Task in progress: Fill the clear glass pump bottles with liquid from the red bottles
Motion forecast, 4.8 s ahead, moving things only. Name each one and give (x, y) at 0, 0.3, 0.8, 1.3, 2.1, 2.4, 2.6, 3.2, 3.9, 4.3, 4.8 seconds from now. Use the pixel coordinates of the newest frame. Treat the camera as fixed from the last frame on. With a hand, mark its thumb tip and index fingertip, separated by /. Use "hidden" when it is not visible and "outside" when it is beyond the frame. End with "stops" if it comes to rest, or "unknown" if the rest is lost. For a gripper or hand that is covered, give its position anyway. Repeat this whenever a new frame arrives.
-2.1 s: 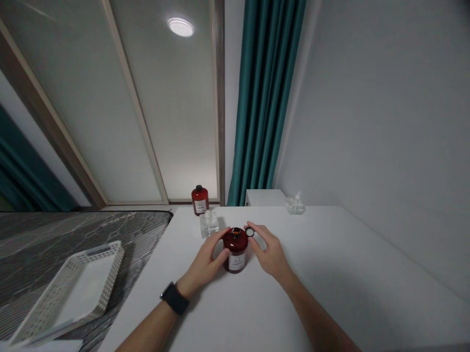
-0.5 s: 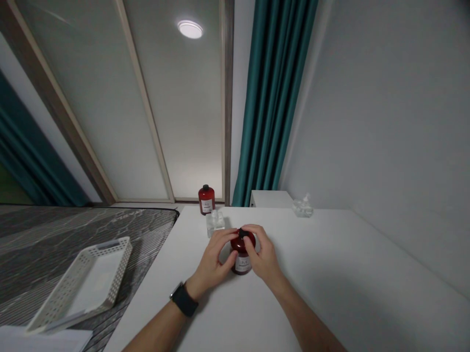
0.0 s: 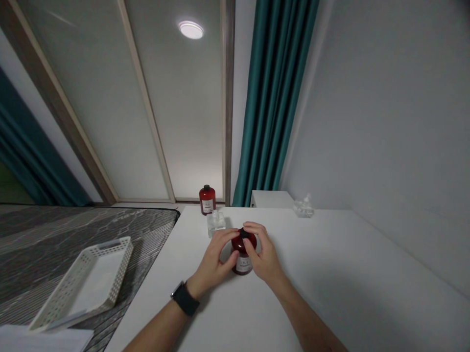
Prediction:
right hand: (247, 238)/(243, 231) (249, 236)/(242, 231) (247, 238)/(245, 232) (247, 241)/(244, 230) (247, 242)/(245, 230) (249, 242)/(245, 230) (249, 242)/(246, 230) (249, 244)/(246, 231) (249, 244)/(248, 231) (249, 243)/(247, 229) (249, 234)/(246, 220)

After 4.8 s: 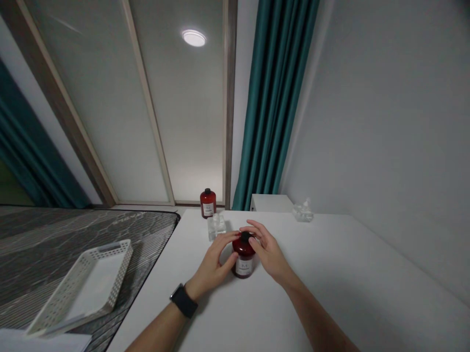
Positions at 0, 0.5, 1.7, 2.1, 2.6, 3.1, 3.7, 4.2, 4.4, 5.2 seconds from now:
red bottle with white label: (244, 256) (244, 256) (245, 255) (246, 255) (246, 256) (244, 260) (246, 249) stops
black bottle cap: (245, 236) (246, 236) (247, 236) (247, 236) (247, 236) (245, 240) (238, 248) (233, 249) (231, 251) (248, 235)
left hand: (237, 252)/(242, 238) (237, 252)/(242, 238) (240, 252)/(242, 239) (240, 252)/(242, 239) (239, 252)/(242, 238) (238, 252)/(240, 241) (240, 254)/(237, 248) (237, 253)/(232, 252) (238, 254)/(231, 254) (232, 249)/(234, 244)
right hand: (250, 237)/(246, 223) (248, 238)/(248, 225) (250, 238)/(253, 222) (249, 239)/(251, 229) (254, 241)/(252, 231) (246, 257)/(246, 237) (243, 261)/(240, 244) (240, 261)/(240, 233) (238, 263)/(238, 235) (247, 253)/(252, 225)

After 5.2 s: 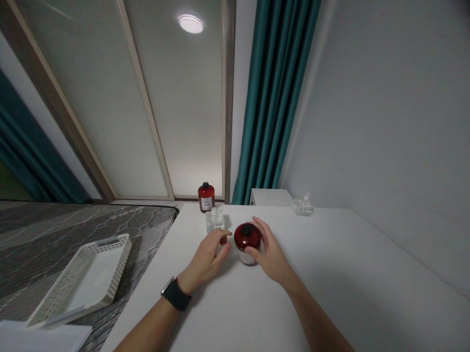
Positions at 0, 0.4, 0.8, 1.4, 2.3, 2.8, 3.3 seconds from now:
red bottle with white label: (248, 243) (245, 253) (244, 255) (240, 261) (200, 247) (181, 226) (182, 214)
black bottle cap: (246, 230) (249, 228) (249, 227) (239, 235) (198, 227) (179, 210) (181, 200)
left hand: (229, 243)/(232, 239) (235, 246)/(238, 229) (233, 242)/(237, 230) (237, 254)/(237, 230) (201, 241)/(201, 222) (179, 223)/(182, 208) (179, 212)/(185, 200)
right hand: (244, 248)/(250, 220) (252, 240)/(252, 218) (252, 237)/(252, 221) (244, 249)/(247, 224) (237, 250)/(233, 241) (227, 260)/(223, 254) (221, 236)/(215, 232)

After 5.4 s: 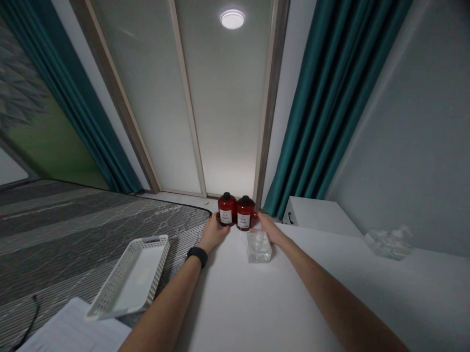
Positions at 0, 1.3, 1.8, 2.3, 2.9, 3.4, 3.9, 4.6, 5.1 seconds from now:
clear glass pump bottle: (258, 245) (258, 245) (258, 245) (258, 246) (262, 249) (288, 260) (333, 270) (392, 269) (404, 263)
left hand: (229, 226)/(225, 215) (225, 223)/(220, 213) (249, 240)/(247, 225) (254, 258)/(251, 232) (257, 262)/(256, 235) (283, 278)/(284, 247) (328, 289)/(330, 255) (383, 282)/(389, 257) (399, 279)/(397, 248)
right hand: (247, 227)/(249, 214) (254, 228)/(252, 211) (274, 231)/(264, 225) (265, 261)/(263, 233) (264, 261)/(268, 226) (292, 275)/(293, 235) (338, 288)/(334, 248) (399, 285)/(391, 258) (415, 280)/(405, 254)

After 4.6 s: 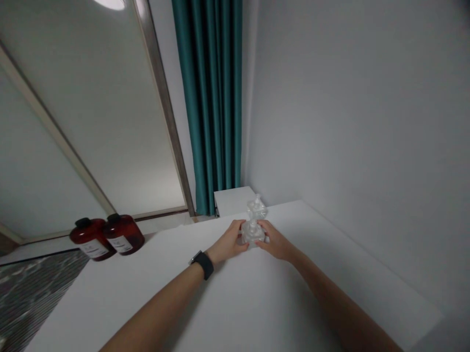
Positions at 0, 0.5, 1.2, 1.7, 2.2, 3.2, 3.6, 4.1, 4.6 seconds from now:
clear glass pump bottle: (253, 233) (261, 224) stops
left hand: (248, 245)/(250, 225) (260, 236)/(256, 215) stops
right hand: (257, 243)/(252, 224) (266, 233)/(262, 217) (267, 231)/(264, 211) stops

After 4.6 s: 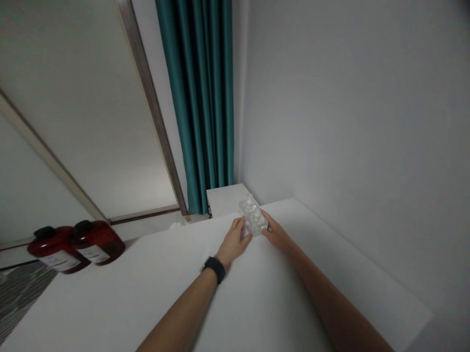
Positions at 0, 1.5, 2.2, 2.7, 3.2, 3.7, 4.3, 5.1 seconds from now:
left hand: (251, 235)/(249, 216) (203, 242)/(208, 238) (149, 317)/(154, 316) (149, 322)/(156, 317) (153, 317)/(158, 315) (157, 318)/(163, 319) (158, 316)/(162, 317) (155, 322)/(158, 326)
right hand: (262, 230)/(258, 209) (231, 235)/(229, 208) (180, 289)/(167, 271) (182, 303)/(164, 299) (177, 307)/(162, 299) (175, 304)/(163, 308) (172, 308)/(163, 316) (166, 321)/(158, 329)

